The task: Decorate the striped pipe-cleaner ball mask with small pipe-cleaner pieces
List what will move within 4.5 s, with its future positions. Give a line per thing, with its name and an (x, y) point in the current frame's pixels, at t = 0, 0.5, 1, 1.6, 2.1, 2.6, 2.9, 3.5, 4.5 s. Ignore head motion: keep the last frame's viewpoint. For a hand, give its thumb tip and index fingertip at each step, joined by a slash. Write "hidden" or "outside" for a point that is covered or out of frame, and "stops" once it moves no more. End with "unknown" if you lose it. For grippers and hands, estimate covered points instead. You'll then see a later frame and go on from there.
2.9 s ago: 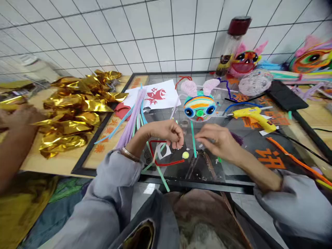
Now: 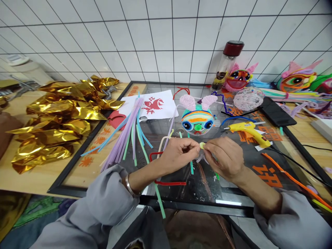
small yellow pipe-cleaner coil: (202, 145) (200, 149) (200, 149) (202, 145) (202, 149) (200, 153) (198, 151) (200, 144) (200, 144)
left hand: (198, 150)/(197, 156) (194, 156)/(193, 160) (194, 155)/(197, 159) (197, 144)/(195, 151) (203, 150)/(197, 154) (198, 157)/(196, 156) (197, 153)/(195, 155) (201, 146)/(196, 151) (200, 147)/(196, 151)
right hand: (206, 150)/(203, 150) (205, 156)/(197, 153) (204, 152)/(203, 155) (203, 147)/(202, 149) (201, 152)/(203, 154) (200, 154)/(200, 158) (198, 153)/(199, 155) (201, 147)/(199, 147) (202, 147)/(200, 148)

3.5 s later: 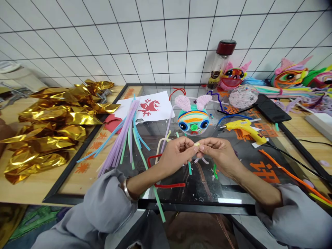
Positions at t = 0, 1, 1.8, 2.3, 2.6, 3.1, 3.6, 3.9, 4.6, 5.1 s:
small yellow pipe-cleaner coil: (197, 145) (197, 144) (196, 146) (197, 145) (197, 145) (199, 151) (189, 164) (180, 168) stops
cream pipe cleaner: (159, 146) (159, 146) (159, 146) (159, 146) (159, 146) (159, 146) (159, 146) (155, 164) (163, 148) (142, 127)
left hand: (198, 146)/(194, 151) (198, 147)/(194, 151) (197, 147)/(196, 153) (197, 150)/(195, 155) (196, 151)/(195, 158) (198, 157)/(194, 165) (167, 135)/(167, 136) (165, 141)/(166, 141) (153, 126)/(157, 126) (166, 137)/(174, 134)
right hand: (198, 147)/(196, 147) (199, 147)/(198, 148) (205, 153)/(196, 152) (200, 148)/(199, 151) (200, 148)/(197, 149) (199, 151)/(203, 155) (191, 163)/(194, 169) (191, 164)/(183, 164) (191, 172)/(184, 176) (199, 151)/(193, 151)

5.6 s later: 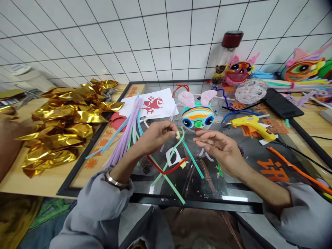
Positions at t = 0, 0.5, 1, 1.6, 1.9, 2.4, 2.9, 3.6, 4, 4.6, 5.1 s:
short pale yellow pipe cleaner: (177, 135) (201, 145) (207, 141) (201, 147) (199, 149) (203, 143) (203, 148) (201, 146) (198, 148) (198, 149) (196, 141)
left hand: (177, 134)/(178, 135) (194, 148)/(193, 153) (190, 147)/(182, 152) (191, 144)/(192, 143) (192, 145)/(188, 153) (191, 139)/(192, 140) (191, 147)/(194, 149) (195, 144)/(193, 147) (194, 145)/(197, 147) (195, 151)/(193, 155) (198, 141)/(192, 145)
right hand: (203, 146)/(203, 141) (197, 150)/(198, 148) (208, 138)/(204, 141) (198, 146)/(198, 149) (197, 149)/(196, 153) (201, 143)/(205, 147) (199, 149)/(203, 151) (198, 147)/(199, 151) (198, 148)/(199, 154) (200, 150)/(198, 153) (203, 148)/(198, 150)

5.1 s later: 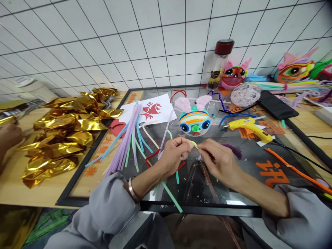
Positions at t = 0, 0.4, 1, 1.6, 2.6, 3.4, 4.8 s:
short pale yellow pipe cleaner: (194, 145) (195, 143) (197, 144) (197, 146) (196, 146) (203, 151) (200, 142)
left hand: (196, 145)/(190, 149) (197, 145)/(195, 147) (199, 144)/(198, 153) (199, 149)/(194, 162) (198, 145)/(197, 150) (199, 147)/(194, 162) (195, 141)/(197, 150)
right hand: (201, 151)/(196, 153) (199, 148)/(197, 148) (200, 148)/(199, 149) (203, 148)/(199, 151) (200, 150)/(195, 147) (201, 151)/(199, 152) (206, 144)/(209, 153)

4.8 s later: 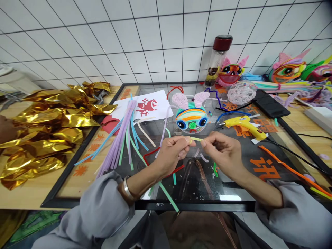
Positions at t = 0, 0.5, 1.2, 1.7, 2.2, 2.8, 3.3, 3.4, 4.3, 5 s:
short pale yellow pipe cleaner: (197, 140) (194, 138) (196, 144) (195, 147) (193, 139) (194, 142) (194, 142) stops
left hand: (192, 138)/(194, 147) (191, 139)/(194, 146) (192, 139)/(192, 154) (196, 147)/(194, 152) (193, 139)/(190, 145) (194, 140)/(190, 145) (194, 140)/(192, 150) (193, 139)/(193, 151) (195, 141)/(193, 151) (193, 145)/(193, 152)
right hand: (203, 142)/(206, 150) (196, 149)/(195, 134) (198, 146)/(195, 146) (197, 149)/(194, 149) (198, 144)/(194, 145) (194, 144)/(194, 146) (198, 146)/(196, 146) (199, 146)/(195, 145) (197, 146)/(193, 145) (199, 147)/(192, 141)

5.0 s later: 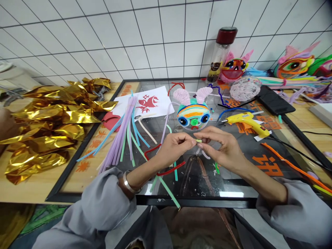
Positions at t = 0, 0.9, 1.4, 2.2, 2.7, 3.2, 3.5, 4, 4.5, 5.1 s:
short pale yellow pipe cleaner: (198, 140) (195, 134) (197, 138) (193, 137) (195, 138) stops
left hand: (195, 142)/(194, 149) (195, 136)/(194, 143) (196, 140)/(196, 147) (196, 136)/(192, 142) (196, 136)/(195, 145) (198, 139)/(198, 141) (199, 139)/(194, 147) stops
right hand: (201, 144)/(194, 138) (213, 129)/(218, 143) (204, 139)/(200, 139) (192, 143)/(194, 140) (197, 140)/(198, 140) (198, 141)/(199, 140) (201, 142)/(194, 141) (202, 142)/(196, 138) (203, 142)/(202, 149) (198, 145)/(204, 150)

